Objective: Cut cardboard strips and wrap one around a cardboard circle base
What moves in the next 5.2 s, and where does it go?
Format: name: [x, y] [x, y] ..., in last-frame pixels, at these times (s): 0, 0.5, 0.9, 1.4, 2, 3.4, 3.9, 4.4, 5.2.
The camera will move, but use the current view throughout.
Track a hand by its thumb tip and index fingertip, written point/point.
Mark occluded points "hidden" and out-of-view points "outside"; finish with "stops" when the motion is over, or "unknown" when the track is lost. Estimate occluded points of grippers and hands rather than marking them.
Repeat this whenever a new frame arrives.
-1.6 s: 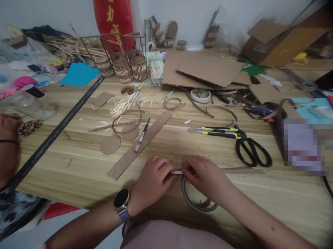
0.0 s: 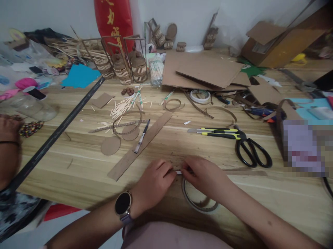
roll of white double-sided tape: [200, 195] [202, 190] [232, 187] [245, 191] [243, 193] [244, 196] [246, 196] [254, 197] [264, 198]
narrow cardboard strip: [230, 172] [236, 169] [199, 174] [207, 173] [207, 173] [211, 172] [214, 172] [216, 174] [220, 174]
left hand: [175, 176]/[175, 177] [177, 175]/[177, 178] [176, 175]/[177, 177] [175, 174]/[178, 176] [177, 176]/[179, 175] [206, 184]/[204, 181] [207, 184]/[208, 179] [205, 183]/[207, 180] [211, 182]/[213, 176]
right hand: [185, 169]/[186, 174] [189, 168]/[185, 176] [207, 169]/[216, 179] [217, 169]/[224, 176] [216, 168]/[222, 174] [216, 168]/[222, 175] [218, 166]/[224, 176] [224, 168]/[233, 179] [227, 171]/[235, 176]

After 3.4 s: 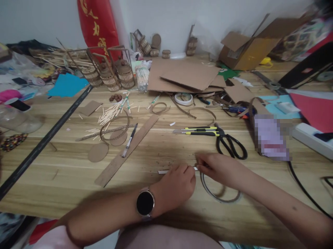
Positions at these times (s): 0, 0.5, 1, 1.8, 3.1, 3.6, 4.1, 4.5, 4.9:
roll of white double-sided tape: [220, 187] [223, 187] [228, 186] [237, 187] hidden hidden [227, 186] stops
narrow cardboard strip: [196, 169] [198, 169] [200, 170] [204, 170] hidden hidden [204, 163] [195, 159] [178, 149]
cardboard circle: [98, 152] [98, 152] [98, 152] [98, 152] [101, 152] [126, 156] [191, 153] [202, 148] [195, 153]
left hand: [191, 181]/[190, 178] [192, 180]/[194, 175] [191, 179]/[193, 177] [195, 178]/[197, 172] [104, 152]/[98, 152] [117, 155]/[113, 153] [183, 151]/[181, 151] [175, 145]/[168, 134] [168, 144]/[167, 139]
right hand: [200, 165]/[205, 170] [202, 162]/[207, 171] [206, 164]/[214, 173] [210, 166]/[217, 170] unknown

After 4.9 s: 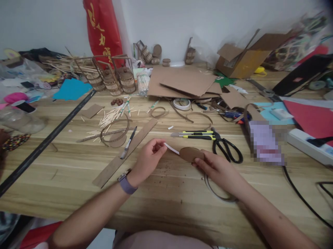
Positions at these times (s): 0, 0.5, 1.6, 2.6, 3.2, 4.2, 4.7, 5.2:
roll of white double-sided tape: [220, 187] [220, 187] [220, 187] [220, 187] [220, 187] [225, 183] [226, 183] [235, 184]
narrow cardboard strip: [175, 151] [175, 154] hidden [195, 161] [194, 161] [196, 165] [198, 165] [206, 166]
left hand: [165, 146]/[165, 142] [165, 146]/[167, 142] [183, 152]/[186, 141] [188, 153]/[190, 153] [188, 154]/[191, 156] [183, 149]/[185, 152] stops
right hand: [195, 158]/[197, 165] [195, 156]/[198, 163] [194, 158]/[199, 164] [195, 158]/[197, 164] [195, 159]/[195, 164] [208, 169]/[208, 169] [210, 175]/[212, 169] [221, 179]/[221, 171]

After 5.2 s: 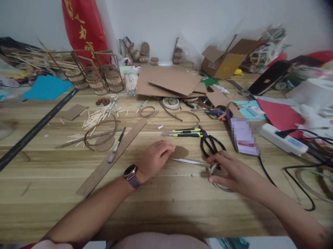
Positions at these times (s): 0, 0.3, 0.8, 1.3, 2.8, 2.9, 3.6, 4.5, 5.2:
roll of white double-sided tape: [221, 178] [227, 183] [231, 188] [231, 191] hidden hidden [199, 168] hidden [188, 154]
narrow cardboard strip: [195, 163] [196, 164] [195, 167] [197, 169] [185, 161] [185, 161] [175, 165] [179, 163] [129, 165]
cardboard circle: [178, 152] [178, 152] [179, 153] [178, 153] [186, 155] [186, 155] [166, 157] [159, 149] [159, 149]
left hand: [173, 149]/[175, 153] [172, 149]/[174, 154] [173, 149]/[175, 154] [172, 149]/[174, 154] [181, 154]/[183, 158] [181, 153]/[183, 159] [165, 146]/[169, 144] [173, 162]/[175, 168] [173, 169]/[171, 173]
right hand: [208, 173]/[208, 166] [210, 163]/[214, 170] [211, 169]/[214, 174] [210, 174]/[214, 176] [195, 148]/[192, 150] [195, 148]/[192, 149] [186, 160]/[187, 159] [183, 165]/[184, 165] [185, 168]/[180, 172]

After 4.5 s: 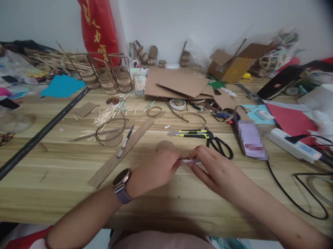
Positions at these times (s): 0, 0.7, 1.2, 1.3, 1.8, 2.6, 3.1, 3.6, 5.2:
roll of white double-sided tape: hidden [197, 151] [185, 158] [186, 160] [183, 158] stops
narrow cardboard strip: [186, 160] [138, 160] [138, 156] [138, 156] [134, 156] [133, 157] [133, 159] stops
black scissors: [216, 143] [216, 143] [216, 143] [216, 143] [216, 145] [185, 185] [176, 181] [172, 181] [178, 182]
left hand: [180, 160]/[182, 166] [181, 166]/[178, 170] [171, 163]/[169, 167] [170, 162]/[170, 164] [167, 160]/[170, 156] [167, 159]/[169, 155] [167, 161]/[169, 159] [169, 163]/[170, 160] [167, 161]/[168, 160]
right hand: [191, 162]/[191, 163] [192, 166]/[188, 168] [186, 163]/[185, 162] [193, 154]/[194, 155] [220, 150]/[224, 148] [204, 194]/[176, 188] [182, 176]/[169, 174] [179, 175]/[169, 180] [174, 177]/[169, 180]

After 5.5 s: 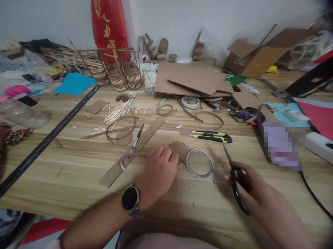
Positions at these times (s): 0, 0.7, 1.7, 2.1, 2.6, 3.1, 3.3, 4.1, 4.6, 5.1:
roll of white double-sided tape: [200, 163] [201, 159] [210, 160] [208, 161] [224, 159] [239, 146] stops
narrow cardboard strip: [143, 155] [149, 156] [176, 150] [132, 157] [145, 158] [143, 159] [143, 160] [203, 147] [202, 152] [205, 150]
black scissors: [214, 188] [254, 178] stops
left hand: [177, 162]/[175, 160] [184, 161]/[181, 166] [189, 157]/[187, 157] [174, 143]/[175, 146] [186, 165]/[182, 170] [178, 166]/[180, 169] [177, 166]/[181, 168] [170, 154]/[171, 159] [172, 160]/[178, 152] [183, 169]/[188, 153]

